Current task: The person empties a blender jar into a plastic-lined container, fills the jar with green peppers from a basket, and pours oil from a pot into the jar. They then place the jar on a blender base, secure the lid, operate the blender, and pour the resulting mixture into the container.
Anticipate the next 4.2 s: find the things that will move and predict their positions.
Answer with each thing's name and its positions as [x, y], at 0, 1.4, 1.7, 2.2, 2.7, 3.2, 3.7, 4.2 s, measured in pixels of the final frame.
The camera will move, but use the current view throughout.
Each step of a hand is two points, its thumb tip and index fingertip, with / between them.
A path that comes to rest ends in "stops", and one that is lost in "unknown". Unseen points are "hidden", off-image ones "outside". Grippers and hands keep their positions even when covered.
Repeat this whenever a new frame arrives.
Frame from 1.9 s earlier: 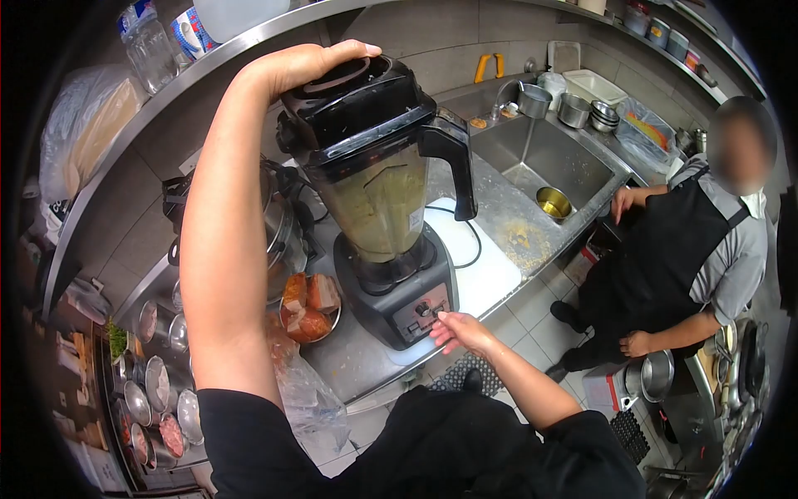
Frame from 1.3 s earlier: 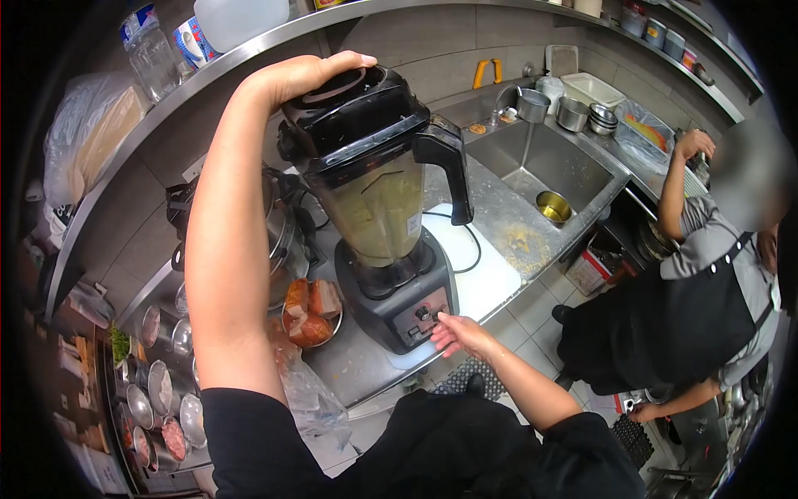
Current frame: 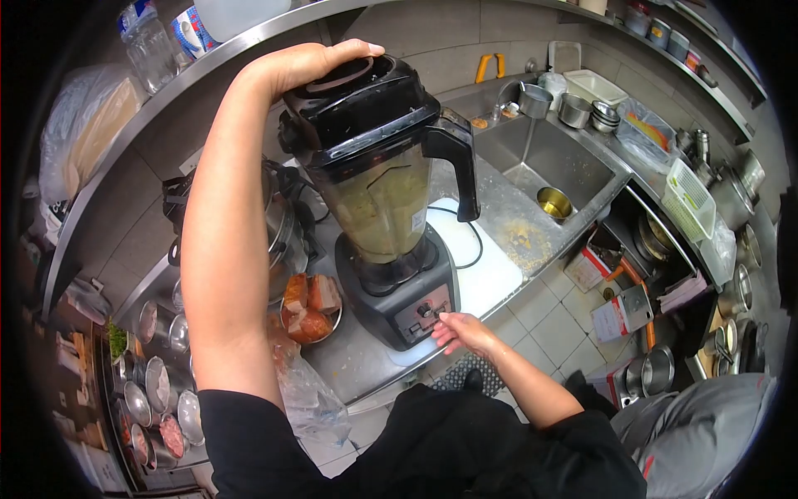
black blender lid: [357, 102] [357, 102] [357, 102] [357, 102] [351, 107] [353, 102] [445, 50] [522, 229]
left hand: [389, 50]/[357, 78] [385, 50]/[355, 77] [387, 52]/[356, 79] [384, 51]/[358, 80] [375, 48]/[347, 80] [373, 31]/[356, 47] outside [282, 219]/[276, 193]
right hand: [443, 311]/[437, 325] [442, 309]/[437, 327] [441, 310]/[436, 327] [445, 308]/[438, 326] [495, 83]/[471, 86] [363, 54]/[376, 64] [464, 17]/[469, 28] [535, 218]/[540, 209]

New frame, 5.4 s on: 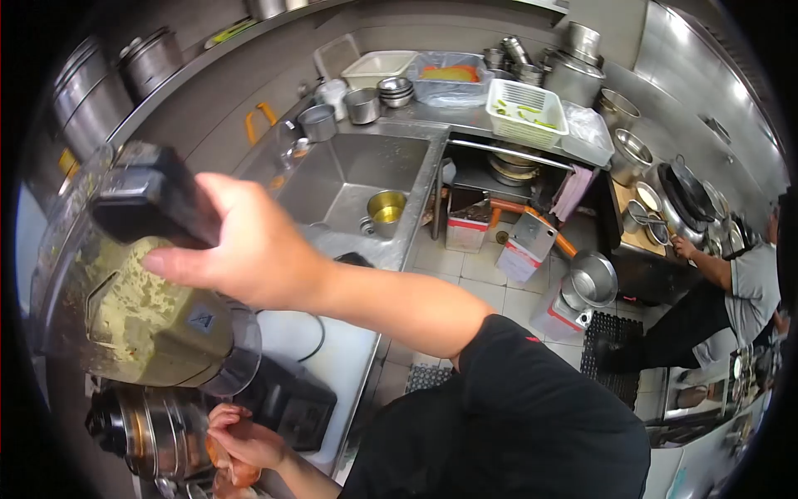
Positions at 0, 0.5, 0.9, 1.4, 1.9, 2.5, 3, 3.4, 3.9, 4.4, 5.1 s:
clear blender jar with black handle: [140, 297] [406, 89] [437, 64] [438, 38] [443, 27] [447, 27] [448, 27] [450, 28] [451, 32] [453, 34] [451, 23]
left hand: [211, 427]/[231, 417] [405, 138]/[412, 128] [420, 100]/[421, 99] [414, 44]/[414, 46] [423, 22]/[424, 24] [430, 17]/[431, 20] stops
right hand: [154, 267]/[170, 220] [496, 69]/[484, 65] [483, 46]/[483, 52] [462, 44]/[463, 46] [467, 41]/[463, 41] [470, 44]/[465, 42] [469, 44]/[464, 44] [472, 46]/[466, 46] [471, 47]/[466, 48] [470, 53]/[465, 52] [469, 42]/[463, 42]

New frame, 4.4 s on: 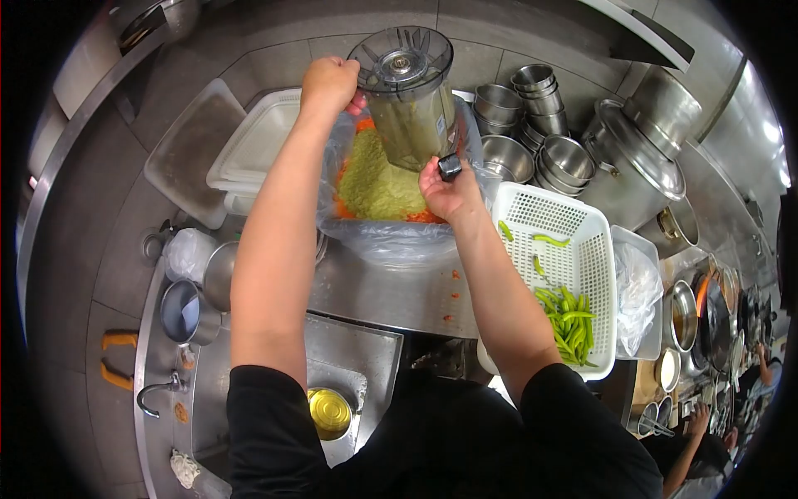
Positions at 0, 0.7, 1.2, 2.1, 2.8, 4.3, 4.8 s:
clear blender jar with black handle: [410, 106] [404, 71] [395, 104] [390, 103] [381, 144] [374, 255] [374, 255]
bunch of green peppers: hidden hidden hidden hidden hidden [556, 316] [530, 313]
left hand: [354, 64]/[358, 73] [340, 36]/[345, 45] [335, 66]/[340, 77] [325, 69]/[331, 79] [322, 206]/[321, 198] [506, 320]/[507, 289] [501, 316]/[504, 286]
right hand: [454, 152]/[441, 155] [455, 123]/[439, 125] [447, 146]/[435, 147] [443, 145]/[431, 152] [439, 162]/[445, 163] [566, 303]/[587, 295] [529, 331]/[547, 281]

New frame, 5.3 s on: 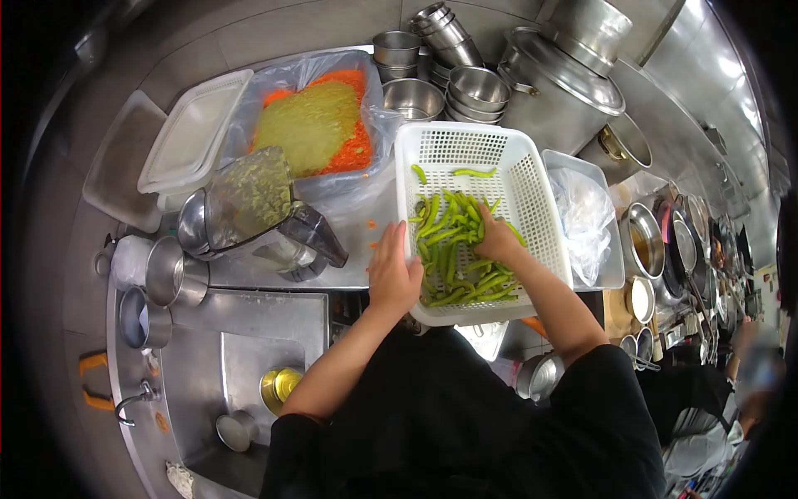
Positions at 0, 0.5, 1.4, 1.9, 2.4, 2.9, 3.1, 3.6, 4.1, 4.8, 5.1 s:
white perforated plastic basket: [478, 220] [476, 225] [476, 225] [476, 225] [475, 219] [478, 218] [478, 218] [472, 215] [457, 217] [457, 217] [475, 215]
bunch of green peppers: [478, 231] [516, 200] [267, 218] [267, 218] [267, 218] [267, 218] [267, 218] [267, 218] [267, 218] hidden hidden
bunch of green peppers: hidden hidden hidden [445, 230] [454, 239] [470, 244] [474, 240] [494, 205] [276, 128] [267, 213] [267, 213]
left hand: [414, 256]/[402, 223] [289, 276]/[283, 253] [184, 219]/[185, 188] [435, 327]/[433, 294] [451, 325]/[436, 305] [452, 325]/[437, 304] [452, 326]/[438, 305] [436, 329]/[426, 295] [161, 251]/[177, 225] [326, 281]/[315, 254] [422, 281]/[405, 250]
right hand: [476, 250]/[486, 200] [509, 209]/[492, 162] [222, 215]/[217, 213] [466, 171]/[473, 158] [439, 257]/[454, 206] [456, 254]/[464, 204] [461, 245]/[464, 202] [490, 202]/[478, 181] [295, 127]/[255, 127] [404, 162]/[417, 162] [426, 211]/[451, 199]

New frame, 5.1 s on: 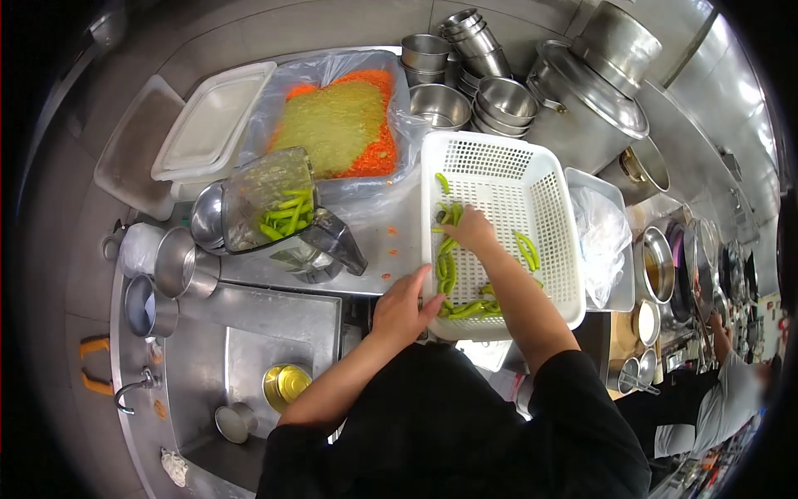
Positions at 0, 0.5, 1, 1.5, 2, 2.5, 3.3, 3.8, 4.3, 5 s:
bunch of green peppers: [453, 225] [463, 180] [470, 209] [457, 280] [476, 210] [287, 218] [286, 213] [286, 213] [286, 213] hidden
bunch of green peppers: hidden hidden [510, 281] [510, 281] [510, 281] [510, 281] [504, 286] [498, 265] [519, 227] [235, 214]
small bunch of green peppers: hidden hidden hidden hidden [446, 304] [446, 304] [475, 303] [473, 273] [465, 203] hidden
left hand: [441, 296]/[426, 264] [437, 297]/[423, 265] [453, 230]/[452, 218] [440, 215]/[438, 211] [359, 193]/[347, 173] [165, 257]/[157, 233] [457, 305]/[456, 285] [459, 297]/[463, 284] [467, 219]/[463, 194] [185, 186]/[182, 170]
right hand: [446, 222]/[472, 211] [458, 182]/[466, 173] [462, 217]/[467, 208] [461, 288]/[444, 271] [466, 221]/[459, 198] [263, 229]/[246, 208] [496, 311]/[506, 256] [510, 277]/[503, 247] [512, 229]/[503, 200] [255, 206]/[249, 153]

